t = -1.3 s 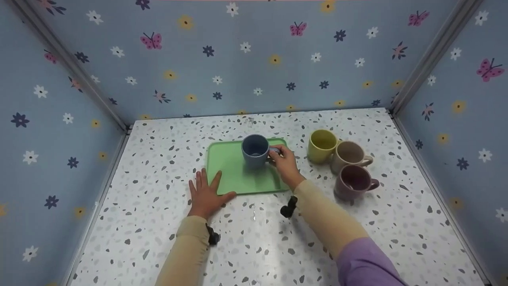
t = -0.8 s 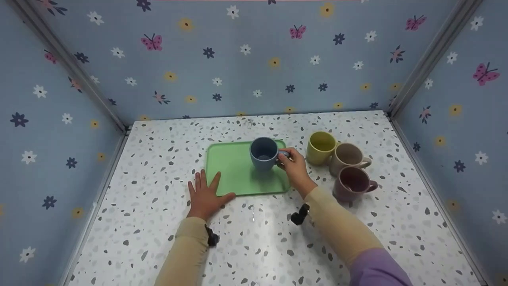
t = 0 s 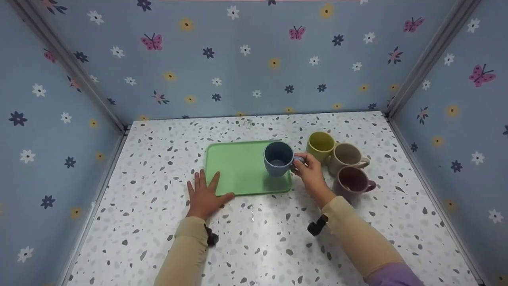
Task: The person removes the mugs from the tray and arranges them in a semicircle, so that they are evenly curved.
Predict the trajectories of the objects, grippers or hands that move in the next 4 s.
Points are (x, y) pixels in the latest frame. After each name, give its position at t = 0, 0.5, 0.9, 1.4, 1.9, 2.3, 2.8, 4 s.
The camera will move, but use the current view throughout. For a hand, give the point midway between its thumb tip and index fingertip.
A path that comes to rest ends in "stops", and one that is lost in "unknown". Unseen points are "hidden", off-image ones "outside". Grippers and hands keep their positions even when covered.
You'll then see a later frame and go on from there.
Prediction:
blue mug: (279, 159) (288, 163) (296, 171) (303, 181) (312, 188) (316, 190) (319, 191) (325, 194)
right hand: (288, 155) (298, 161) (306, 170) (312, 181) (320, 190) (325, 193) (328, 193) (334, 195)

